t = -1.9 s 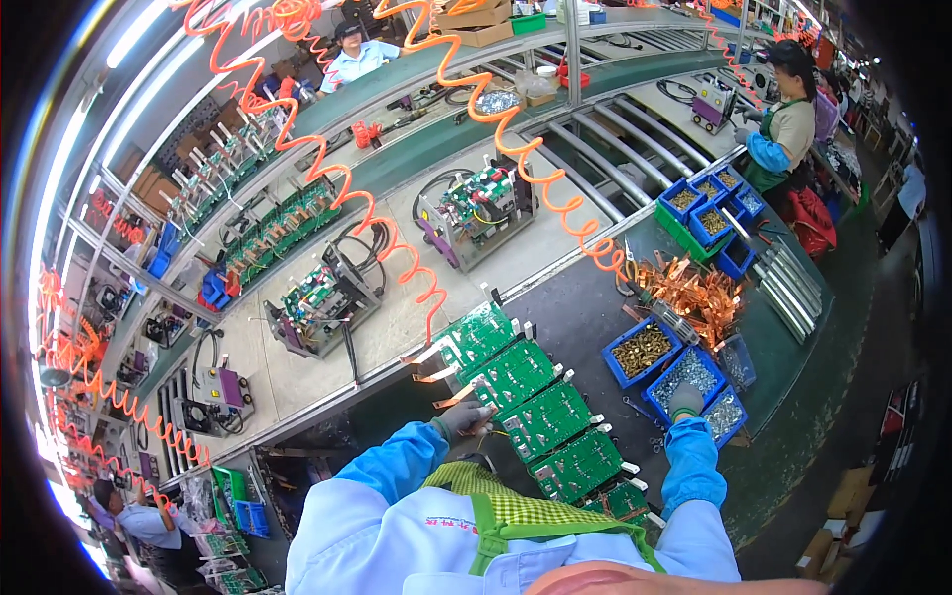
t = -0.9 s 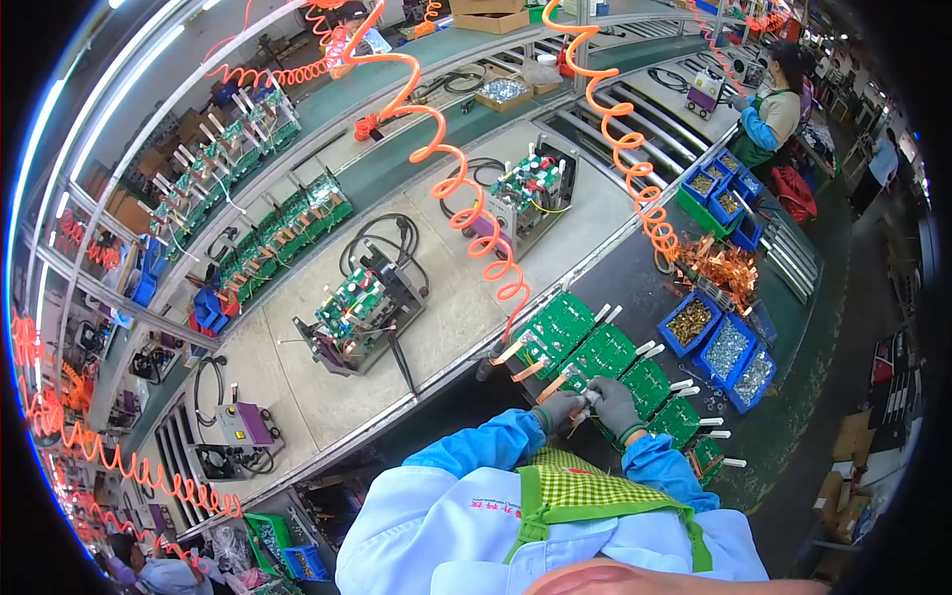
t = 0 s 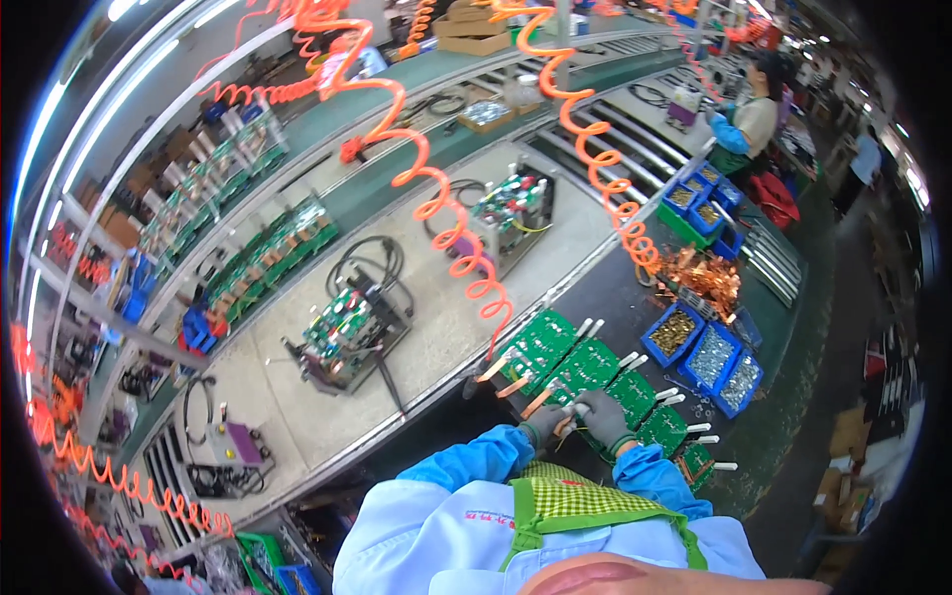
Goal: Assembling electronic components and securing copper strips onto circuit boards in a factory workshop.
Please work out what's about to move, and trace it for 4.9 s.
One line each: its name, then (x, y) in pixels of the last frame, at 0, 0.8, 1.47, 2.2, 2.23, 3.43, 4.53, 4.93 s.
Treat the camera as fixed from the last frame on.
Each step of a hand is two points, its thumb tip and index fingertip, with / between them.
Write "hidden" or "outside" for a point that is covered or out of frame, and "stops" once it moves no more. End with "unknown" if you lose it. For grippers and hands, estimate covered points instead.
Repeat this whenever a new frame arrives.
left hand: (571, 410)/(574, 414) (563, 416)/(569, 416) (568, 416)/(574, 414) (572, 415)/(577, 413) (572, 415)/(578, 412) (509, 434)/(517, 431) (577, 467)/(581, 462) (577, 441)/(582, 437)
right hand: (582, 405)/(582, 401) (572, 411)/(573, 405) (572, 411)/(575, 405) (576, 413)/(581, 402) (577, 412)/(582, 402) (577, 446)/(584, 440) (676, 471)/(685, 466) (683, 471)/(686, 468)

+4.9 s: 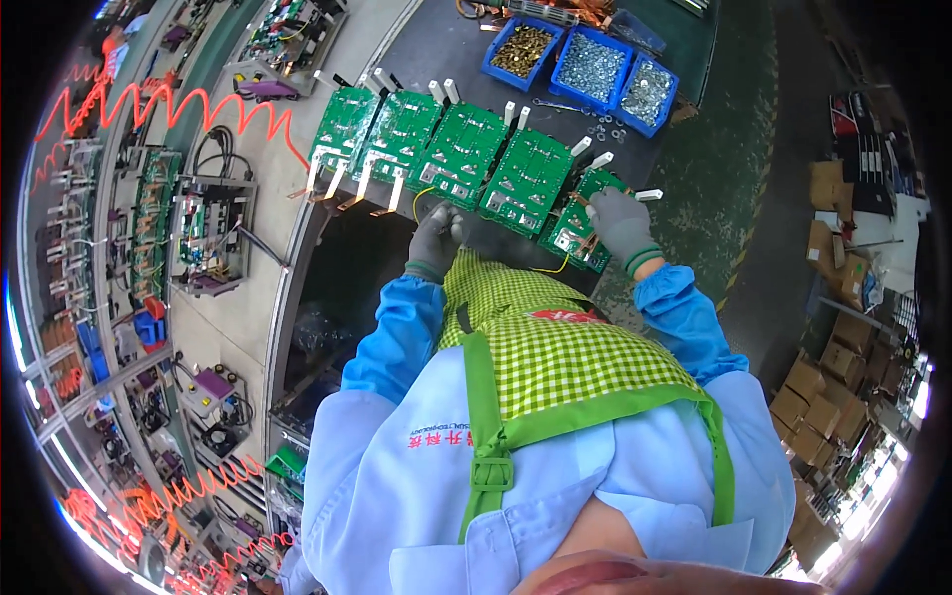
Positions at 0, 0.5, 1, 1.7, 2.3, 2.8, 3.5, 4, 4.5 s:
flat copper strip: (582, 202) (525, 198) (474, 205) (444, 206) (447, 202) (425, 215) (421, 216) (422, 213) (429, 209)
left hand: (439, 211)/(448, 204) (416, 200)/(418, 194) (428, 187)/(437, 190) (439, 189)/(449, 186) (440, 181)/(454, 188) (428, 193)/(436, 198) stops
right hand: (593, 212)/(597, 207) (528, 202)/(521, 209) (478, 213)/(475, 220) (449, 209)/(447, 218) (444, 202)/(443, 212) (544, 119)/(535, 118) (638, 91)/(639, 85) (642, 88)/(645, 81) (592, 73)/(592, 74)

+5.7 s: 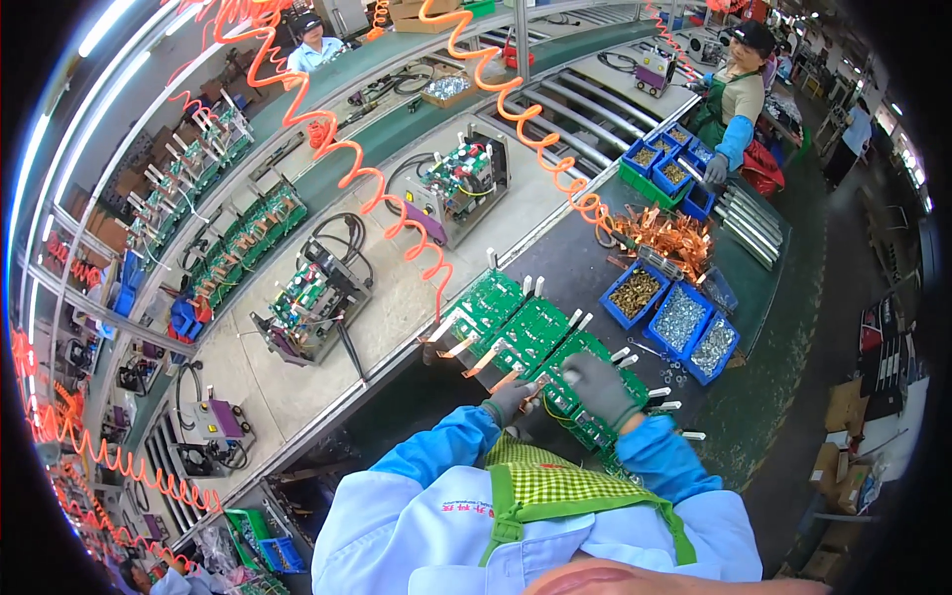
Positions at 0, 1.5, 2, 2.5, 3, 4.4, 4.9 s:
right hand: (568, 377)/(568, 369) (537, 388)/(537, 382) (541, 386)/(538, 380) (540, 387)/(538, 380) (541, 385)/(540, 380) (540, 391)/(546, 371) (541, 410)/(548, 400)

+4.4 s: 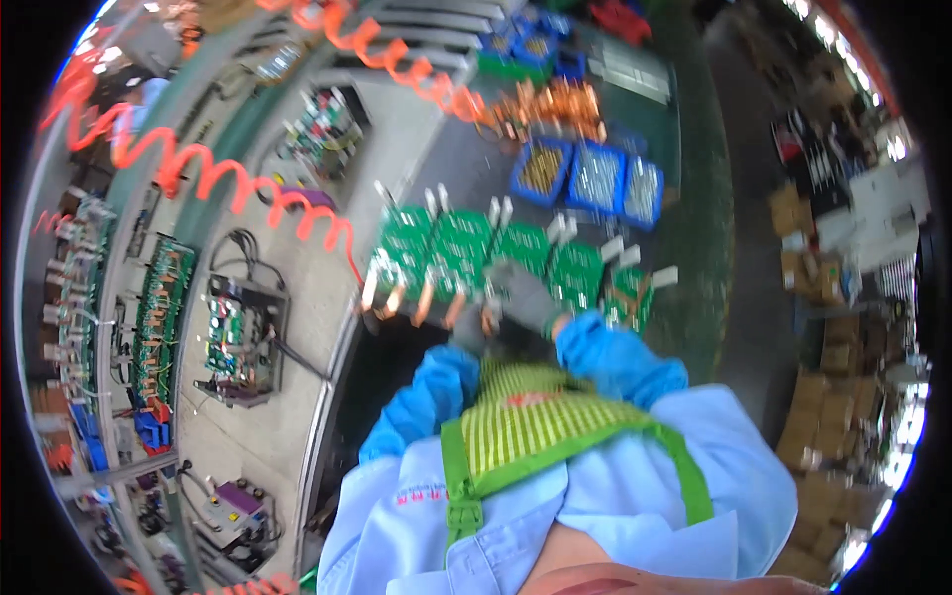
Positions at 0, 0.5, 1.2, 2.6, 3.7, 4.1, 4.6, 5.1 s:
flat copper strip: hidden (623, 299) (616, 298) (568, 316) (524, 321) (522, 318) (509, 329) (503, 337)
left hand: (477, 295)/(488, 300) (474, 299)/(485, 299) (519, 352)/(527, 347) (513, 305)/(517, 302) (523, 307)/(526, 310) (519, 309)/(521, 312) (506, 317)/(509, 322) (495, 323)/(499, 330)
right hand: (496, 299)/(492, 277) (507, 317)/(508, 304) (618, 305)/(621, 301) (573, 313)/(571, 310) (529, 323)/(520, 325) (524, 322)/(515, 324) (611, 243)/(597, 240) (628, 197)/(629, 189)

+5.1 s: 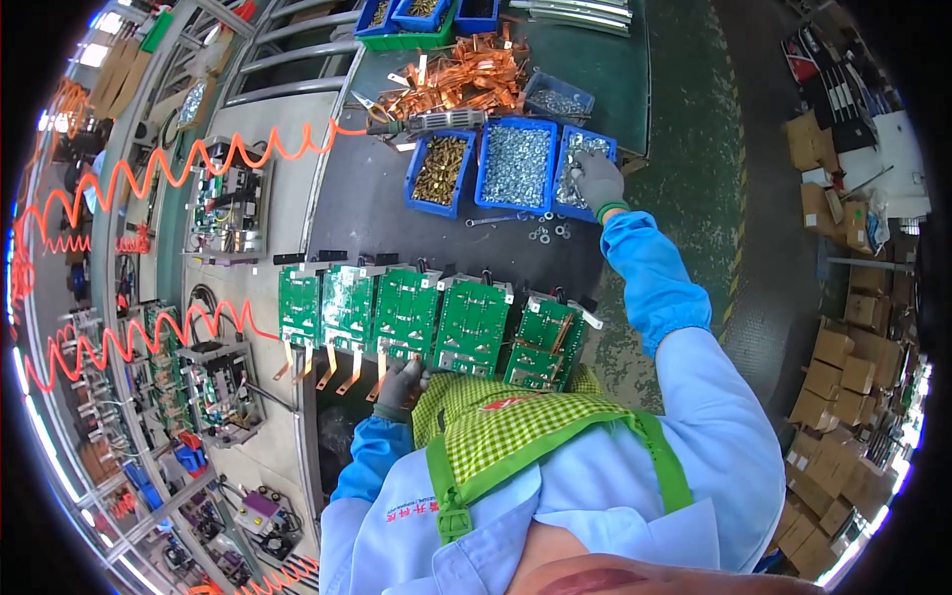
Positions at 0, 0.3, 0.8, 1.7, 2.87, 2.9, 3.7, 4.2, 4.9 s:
flat copper strip: (412, 381) (413, 380) (416, 376) (422, 369) (428, 362) (429, 363) (427, 367) stops
left hand: (413, 358)/(421, 361) (415, 355)/(421, 356) (420, 361)/(426, 355) (428, 349)/(434, 351) (426, 337)/(436, 336) (426, 337)/(437, 336) (428, 342)/(440, 341) stops
right hand: (578, 170)/(580, 157) (589, 157)/(589, 152) (531, 177)/(521, 167) (457, 222)/(456, 208) (428, 340)/(422, 335) (429, 342)/(424, 337) (430, 339)/(428, 331) (433, 346)/(428, 339) (419, 344)/(425, 330)

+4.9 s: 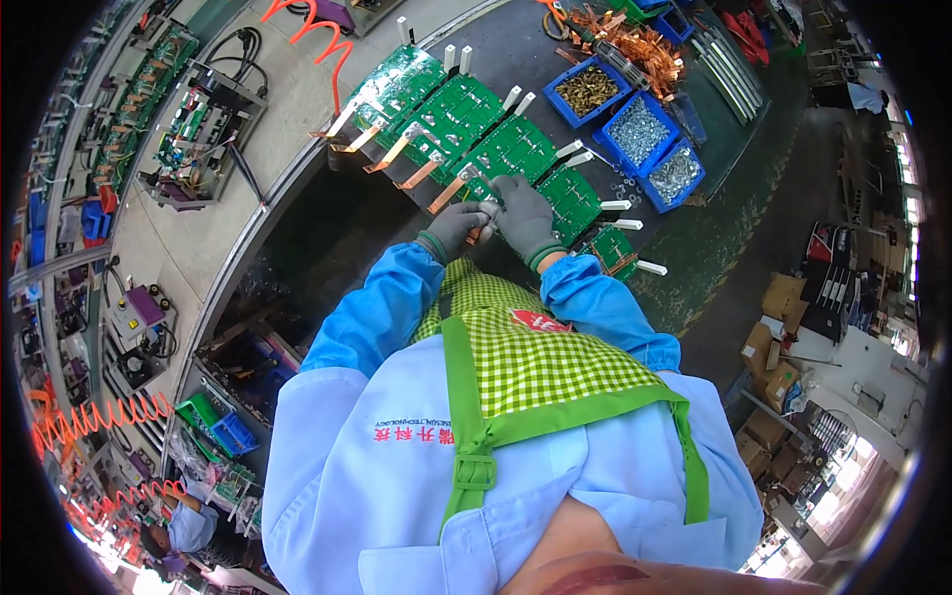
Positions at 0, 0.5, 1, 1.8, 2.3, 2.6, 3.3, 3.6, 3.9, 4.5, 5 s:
flat copper strip: hidden hidden (608, 271) (601, 291) (581, 269) (542, 275) (527, 253) (524, 250) (516, 251) (509, 252) (490, 249)
left hand: (486, 216)/(493, 212) (488, 216)/(496, 212) (486, 215)/(493, 213) (494, 263)/(500, 259) (494, 238)/(499, 231) (500, 224)/(504, 227) (503, 224)/(508, 234) (508, 230)/(511, 239) (506, 238)/(518, 239) (520, 236)/(520, 240) (501, 235)/(501, 244)
right hand: (487, 202)/(499, 194) (491, 207)/(506, 201) (497, 212)/(506, 201) (611, 280)/(617, 274) (579, 279)/(571, 279) (543, 280)/(537, 283) (527, 263)/(520, 266) (524, 261)/(515, 260) (517, 262)/(509, 265) (508, 259)/(499, 265) (678, 196)/(673, 193)

